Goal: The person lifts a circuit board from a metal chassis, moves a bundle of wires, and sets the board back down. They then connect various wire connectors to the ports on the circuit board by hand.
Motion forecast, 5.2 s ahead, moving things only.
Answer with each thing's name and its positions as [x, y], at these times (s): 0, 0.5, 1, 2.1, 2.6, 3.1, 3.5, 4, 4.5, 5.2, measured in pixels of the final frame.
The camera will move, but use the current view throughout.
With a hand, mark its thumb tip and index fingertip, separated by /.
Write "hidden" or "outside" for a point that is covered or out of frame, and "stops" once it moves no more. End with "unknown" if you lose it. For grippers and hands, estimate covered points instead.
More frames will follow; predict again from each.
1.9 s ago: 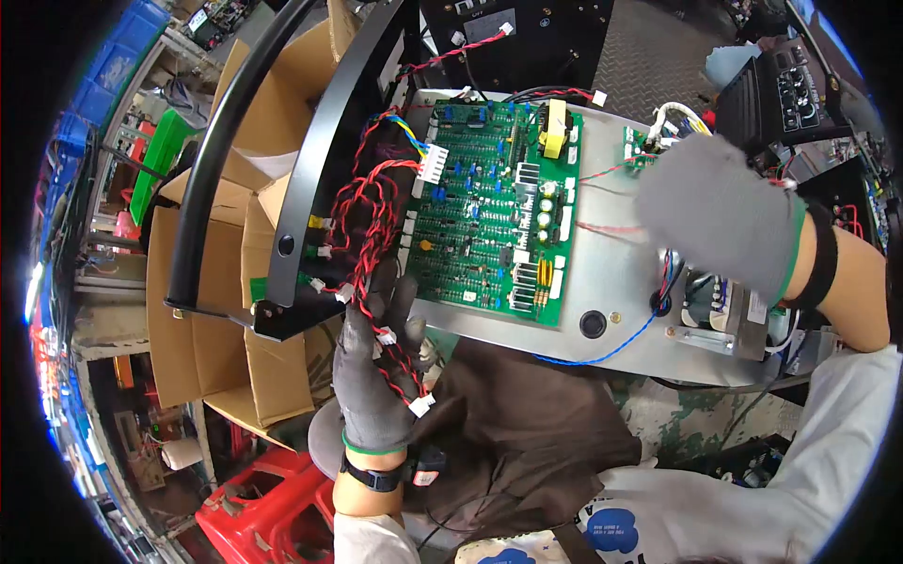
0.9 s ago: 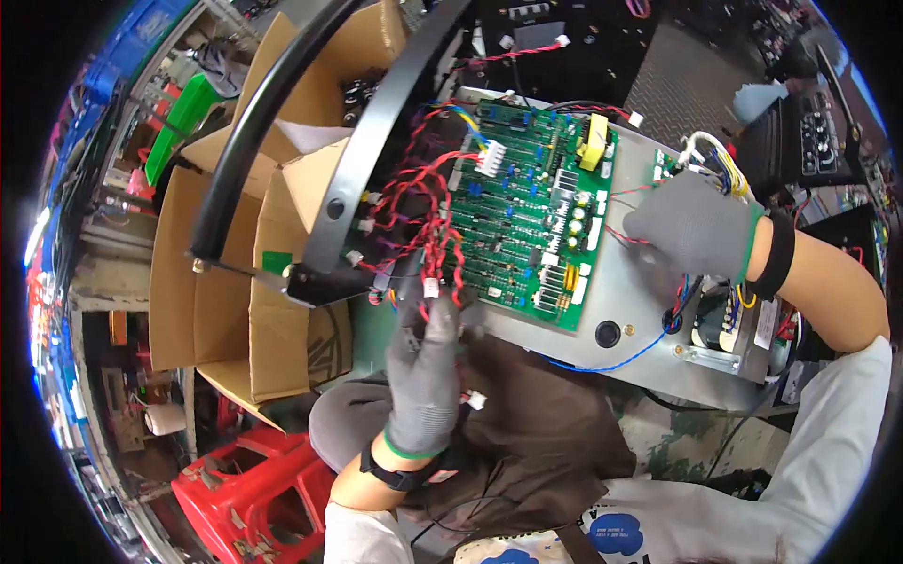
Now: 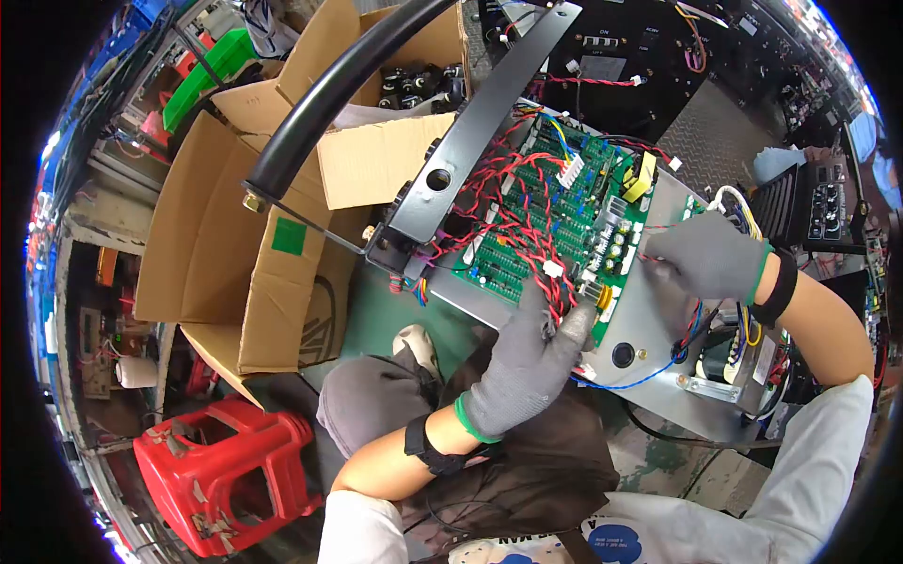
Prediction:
bundle of red and black twisted wires: [525, 228] [524, 228] [516, 238] [508, 230] [494, 236] [516, 231] stops
left hand: [581, 309]/[564, 266] [562, 310]/[549, 274] [535, 322]/[525, 288] [469, 278]/[463, 258] [442, 263]/[454, 258] [439, 264]/[452, 264] [449, 264]/[455, 254] [461, 273]/[461, 258] [474, 271]/[475, 262] [470, 282]/[470, 261]
right hand: [670, 268]/[669, 260] [701, 264]/[700, 257] [695, 258]/[697, 253] [685, 254]/[685, 255] [683, 264]/[675, 259] [680, 266]/[673, 261] [679, 268]/[671, 262] [719, 258]/[714, 255] [702, 281]/[700, 266] [629, 114]/[613, 97]

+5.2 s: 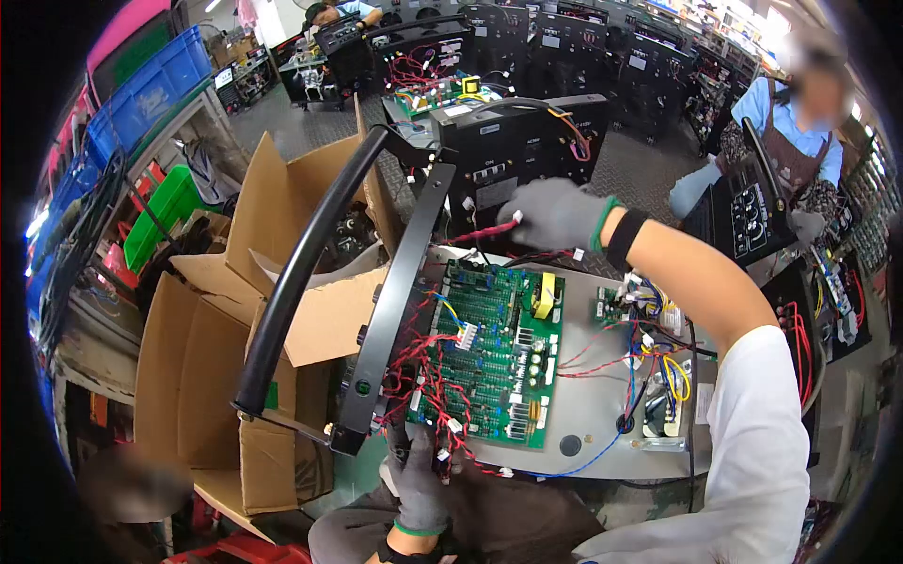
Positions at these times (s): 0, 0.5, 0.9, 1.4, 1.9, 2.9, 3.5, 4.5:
black-sleeved red wire with white connector: [540, 255] [540, 255] [540, 255] [540, 255] [520, 258] [501, 225] [509, 231] [504, 241]
left hand: [417, 427]/[415, 408] [426, 428]/[421, 421] [426, 448]/[411, 424] [461, 452]/[454, 430] [443, 445]/[439, 435] stops
right hand: [522, 240]/[507, 226] [471, 243]/[464, 232] [489, 280]/[489, 274] [518, 226]/[512, 224] [531, 264]/[528, 253] [503, 206]/[499, 206] [522, 211]/[512, 209] [507, 256]/[515, 249]

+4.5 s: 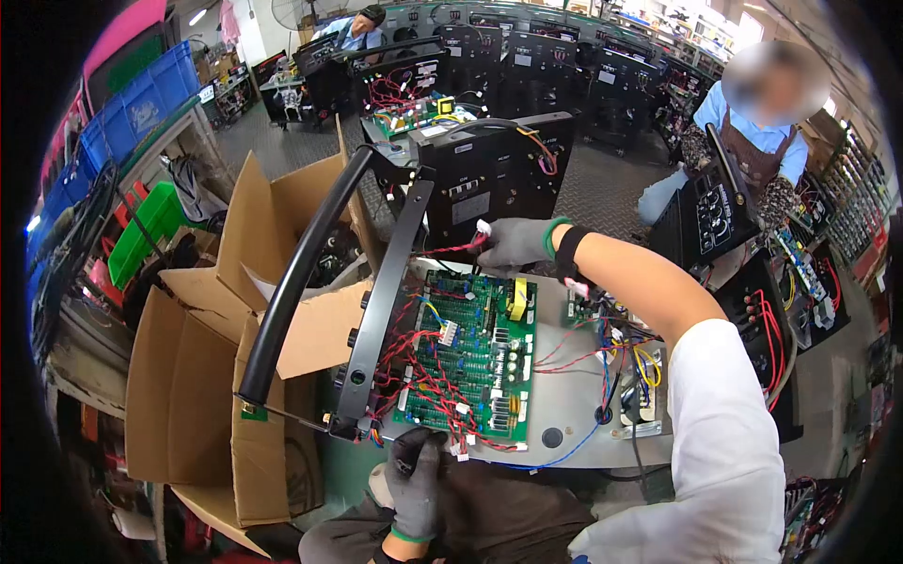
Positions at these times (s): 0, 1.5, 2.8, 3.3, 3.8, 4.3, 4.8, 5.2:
black-sleeved red wire with white connector: [478, 251] [487, 253] [496, 245] [495, 245] [491, 237] [476, 231] [481, 241] [437, 244]
left hand: [431, 443]/[428, 433] [430, 443]/[428, 433] [428, 440]/[427, 433] [428, 440]/[428, 433] [430, 441]/[426, 432] [436, 447]/[432, 440] [519, 373]/[498, 334] [470, 312]/[434, 295]
right hand: [482, 263]/[489, 257] [506, 243]/[493, 227] [519, 231]/[509, 219] [520, 226]/[499, 210] [502, 208]/[490, 196] [469, 200]/[459, 200] [473, 212]/[464, 212] [434, 240]/[436, 246]

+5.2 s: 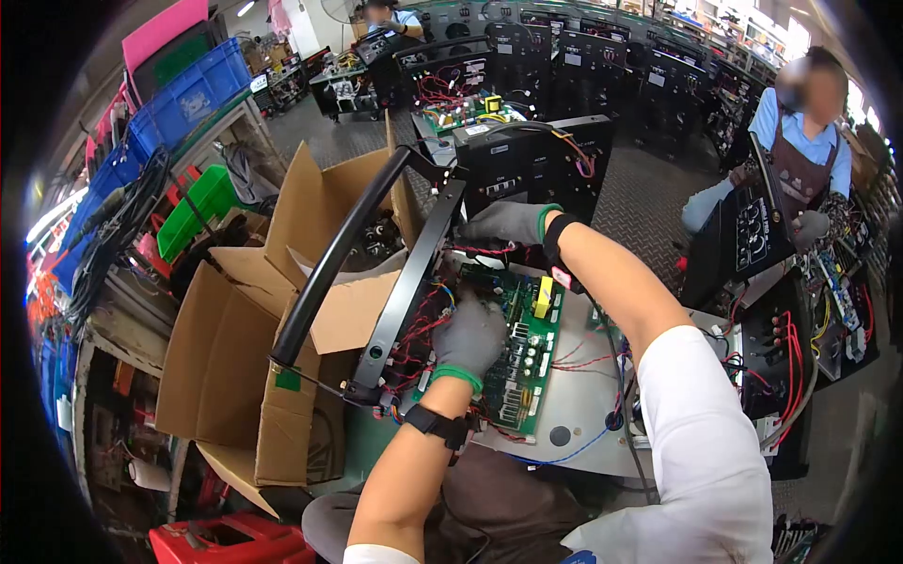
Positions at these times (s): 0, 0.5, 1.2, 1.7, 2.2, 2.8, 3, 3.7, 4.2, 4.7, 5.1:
left hand: [495, 306]/[464, 287] [482, 300]/[451, 267] [477, 299]/[448, 276] [479, 297]/[452, 274] [475, 296]/[442, 267] [472, 302]/[456, 291] [475, 304]/[459, 294] [477, 299]/[462, 289] [482, 304]/[462, 285] [476, 305]/[451, 277] [473, 299]/[458, 285]
right hand: [466, 235]/[470, 241] [470, 242]/[465, 238] [472, 251]/[460, 245] [481, 253]/[468, 247] [486, 256]/[471, 252] [478, 250]/[475, 257] [482, 255]/[476, 259] [482, 260]/[480, 262] stops

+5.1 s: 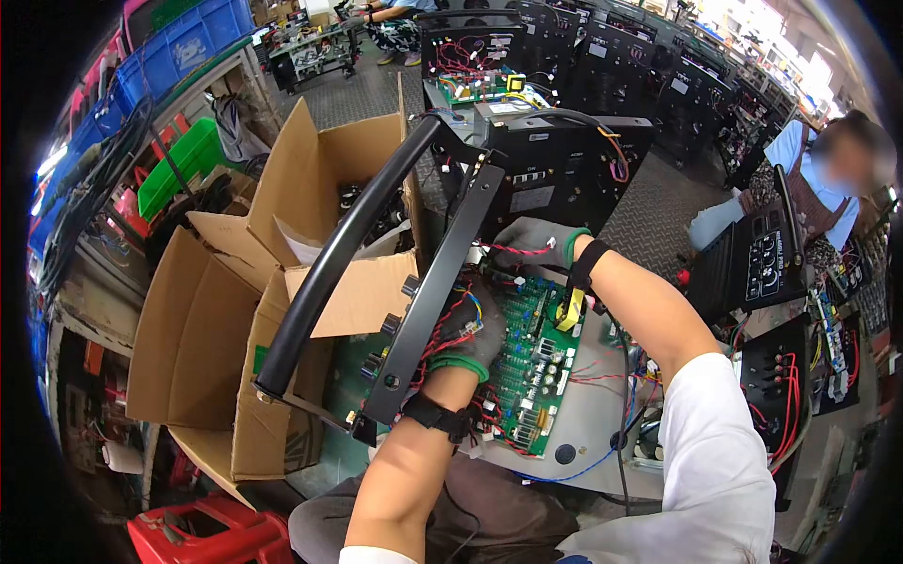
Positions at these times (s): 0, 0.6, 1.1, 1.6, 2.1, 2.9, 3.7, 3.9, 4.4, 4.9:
bundle of red and black twisted wires: [442, 343] [442, 343] [442, 343] [442, 343] [442, 343] [442, 343] [461, 388] [455, 385] [451, 370] [451, 370]
left hand: [487, 301]/[470, 282] [520, 391]/[523, 355] [389, 459]/[389, 446] [417, 418]/[416, 408] [409, 397]/[416, 406] [409, 398]/[412, 394] [486, 413]/[480, 416] [442, 433]/[442, 434] [413, 403]/[415, 398] [407, 396]/[416, 410]
right hand: [502, 263]/[497, 258] [500, 254]/[494, 252] [528, 224]/[511, 216] [607, 287]/[600, 286] [595, 298]/[584, 291] stops

